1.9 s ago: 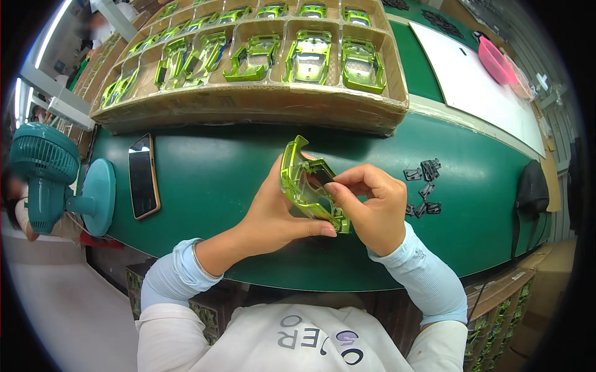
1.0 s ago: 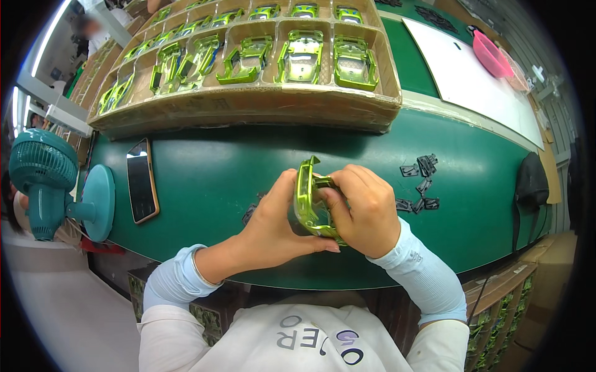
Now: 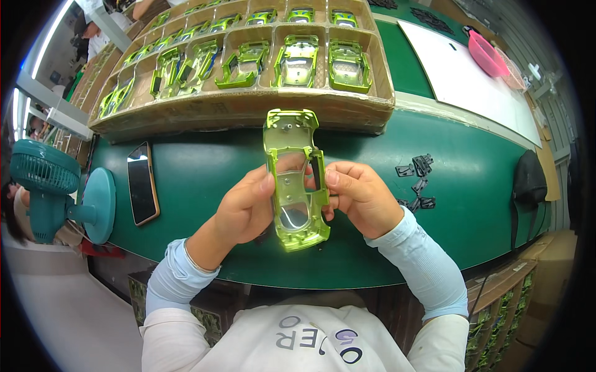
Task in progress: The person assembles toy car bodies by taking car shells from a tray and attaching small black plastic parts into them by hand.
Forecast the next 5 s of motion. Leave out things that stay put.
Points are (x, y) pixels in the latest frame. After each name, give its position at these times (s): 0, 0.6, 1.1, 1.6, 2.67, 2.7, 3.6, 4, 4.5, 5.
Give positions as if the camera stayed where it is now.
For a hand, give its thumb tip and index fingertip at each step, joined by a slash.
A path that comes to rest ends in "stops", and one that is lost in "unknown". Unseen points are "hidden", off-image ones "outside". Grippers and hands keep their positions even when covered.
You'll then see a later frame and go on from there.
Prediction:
green toy car shell: (294, 180) (303, 192) (320, 234) (314, 244) (289, 192) (291, 192) (294, 221) (296, 224) (295, 221) (307, 208)
small black plastic door panel: (317, 172) (328, 166) (312, 202) (309, 212) (307, 178) (308, 178) hidden hidden hidden hidden
small black plastic door panel: (405, 170) (405, 170) (405, 170) (405, 170) (391, 157) (389, 157) (304, 232) stops
left hand: (265, 175)/(308, 155) (286, 172)/(316, 175) (301, 207)/(306, 192) (300, 213)/(303, 204) (257, 194)/(296, 155) (263, 201)/(294, 154) (305, 247)/(292, 194) (306, 251)/(301, 202) (305, 250)/(300, 196) (308, 235)/(259, 148)
right hand: (326, 173)/(314, 184) (339, 176)/(343, 158) (326, 206)/(320, 187) (323, 213)/(316, 201) (395, 166)/(389, 155) (393, 162)/(387, 152) (332, 234)/(322, 226) (330, 240)/(312, 230) (320, 251)/(303, 237) (323, 211)/(312, 201)

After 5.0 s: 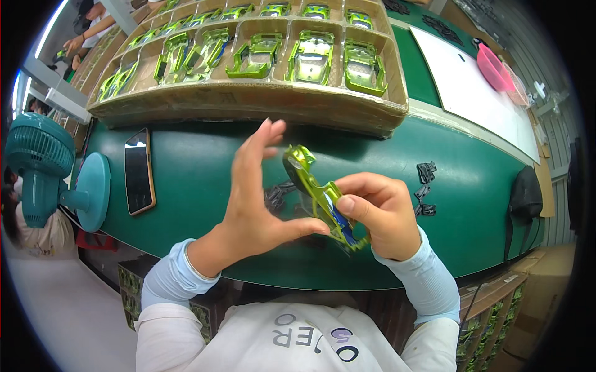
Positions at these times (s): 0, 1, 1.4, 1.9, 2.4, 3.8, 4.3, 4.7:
green toy car shell: (324, 198) (321, 259) (313, 257) (330, 260) (331, 251) (325, 271) (338, 241) (327, 224)
left hand: (323, 226)/(284, 132) (307, 219)/(312, 206) (302, 222)/(313, 211) (310, 226)/(311, 220) (319, 221)/(321, 208) (305, 244)/(317, 210) (309, 254)/(324, 195) (301, 239)/(306, 194)
right hand: (340, 202)/(329, 192) (329, 225)/(327, 207) (325, 223)/(320, 207) (329, 225)/(328, 211) (338, 204)/(339, 176) (324, 226)/(325, 214) (363, 182)/(344, 177) (367, 214)/(346, 184)

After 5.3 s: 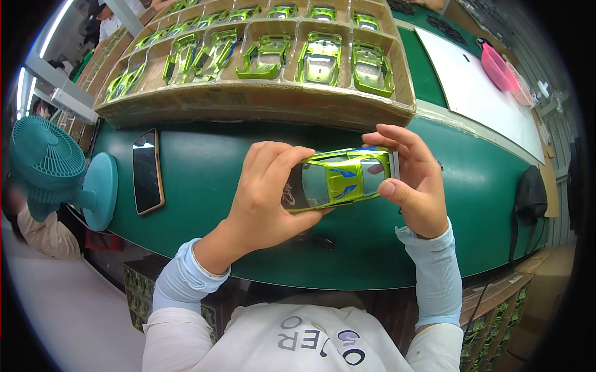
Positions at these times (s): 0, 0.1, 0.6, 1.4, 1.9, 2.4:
green toy car shell: (339, 179) (339, 175) (329, 167) (335, 155) (338, 164) (321, 171)
left hand: (316, 204)/(313, 154) (315, 201)/(310, 152) (314, 191)/(303, 145) (322, 195)/(309, 136) (320, 205)/(313, 142) (277, 195)/(290, 155)
right hand: (379, 186)/(380, 134) (374, 187)/(385, 151) (338, 205)/(335, 193) (344, 193)/(346, 184) (351, 209)/(372, 181) (355, 201)/(373, 136)

